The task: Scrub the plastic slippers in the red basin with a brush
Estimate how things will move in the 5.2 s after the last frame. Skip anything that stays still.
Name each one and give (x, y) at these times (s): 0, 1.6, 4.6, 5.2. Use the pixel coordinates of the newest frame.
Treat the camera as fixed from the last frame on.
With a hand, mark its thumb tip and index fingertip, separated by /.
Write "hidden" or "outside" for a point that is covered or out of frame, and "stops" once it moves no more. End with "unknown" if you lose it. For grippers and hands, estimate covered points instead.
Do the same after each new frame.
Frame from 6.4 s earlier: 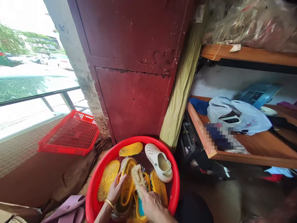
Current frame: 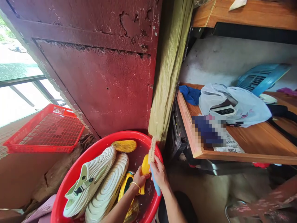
scrub brush with blue handle: (153, 157) (109, 182) (145, 167) (141, 171)
small yellow cartoon slipper: (146, 166) outside (138, 191) (126, 209)
white plastic clog: (108, 188) (108, 188) (108, 188) (119, 178)
left hand: (151, 175)/(148, 167) (105, 186)/(105, 185) (139, 172)/(139, 164) (117, 194)/(121, 173)
right hand: (152, 162)/(151, 156) (126, 195)/(120, 183) (147, 180)/(145, 170) (144, 184)/(143, 175)

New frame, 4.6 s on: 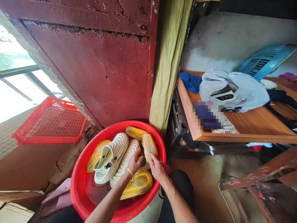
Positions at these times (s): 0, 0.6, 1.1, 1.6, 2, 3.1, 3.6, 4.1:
scrub brush with blue handle: (148, 151) (144, 155) (145, 153) (126, 164) (122, 164) (130, 147) (132, 153) (142, 148)
small yellow cartoon slipper: (145, 166) (135, 179) stops
white plastic clog: (126, 162) (127, 158) (115, 166) (114, 184) (115, 179) hidden hidden (107, 177)
left hand: (143, 155)/(142, 149) (125, 173)/(126, 157) (113, 168)/(114, 157) (121, 184)/(123, 170) (123, 189)/(116, 168) unknown
right hand: (151, 161)/(148, 153) (148, 165)/(146, 158) (148, 163)/(147, 156) (144, 172)/(135, 163) (140, 173)/(131, 163) (135, 166)/(129, 157) (136, 171)/(129, 162) (147, 162)/(143, 152)

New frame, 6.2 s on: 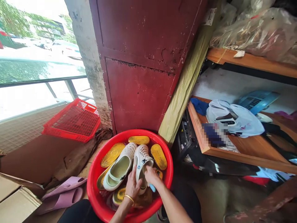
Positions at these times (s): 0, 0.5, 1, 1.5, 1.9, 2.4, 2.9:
scrub brush with blue handle: hidden (156, 186) (148, 166) (150, 162) (133, 174) (137, 182) (141, 190)
white plastic clog with pale green lining: (120, 167) (120, 167) (120, 167) (128, 167) (125, 162) (122, 159) (127, 163)
left hand: (140, 178)/(137, 166) (141, 171)/(139, 165) (135, 177)/(137, 169) (124, 169)/(122, 167) (124, 172)/(123, 166) (125, 179)/(126, 167) (127, 170)/(125, 169)

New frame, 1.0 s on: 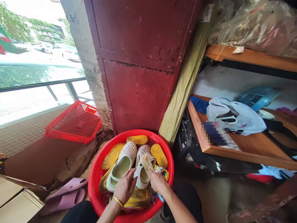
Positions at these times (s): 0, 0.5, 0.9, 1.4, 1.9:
scrub brush with blue handle: (149, 166) (151, 162) (134, 174) (138, 182) (142, 189)
white plastic clog with pale green lining: (122, 166) (128, 167) (126, 163) (123, 160) (128, 164)
left hand: (136, 177)/(138, 169) (125, 169)/(124, 167) (126, 172)/(124, 166) (127, 179)/(127, 167) (128, 170)/(127, 168)
right hand: (154, 178)/(149, 169) (154, 175)/(149, 168) (143, 189)/(138, 185) unknown

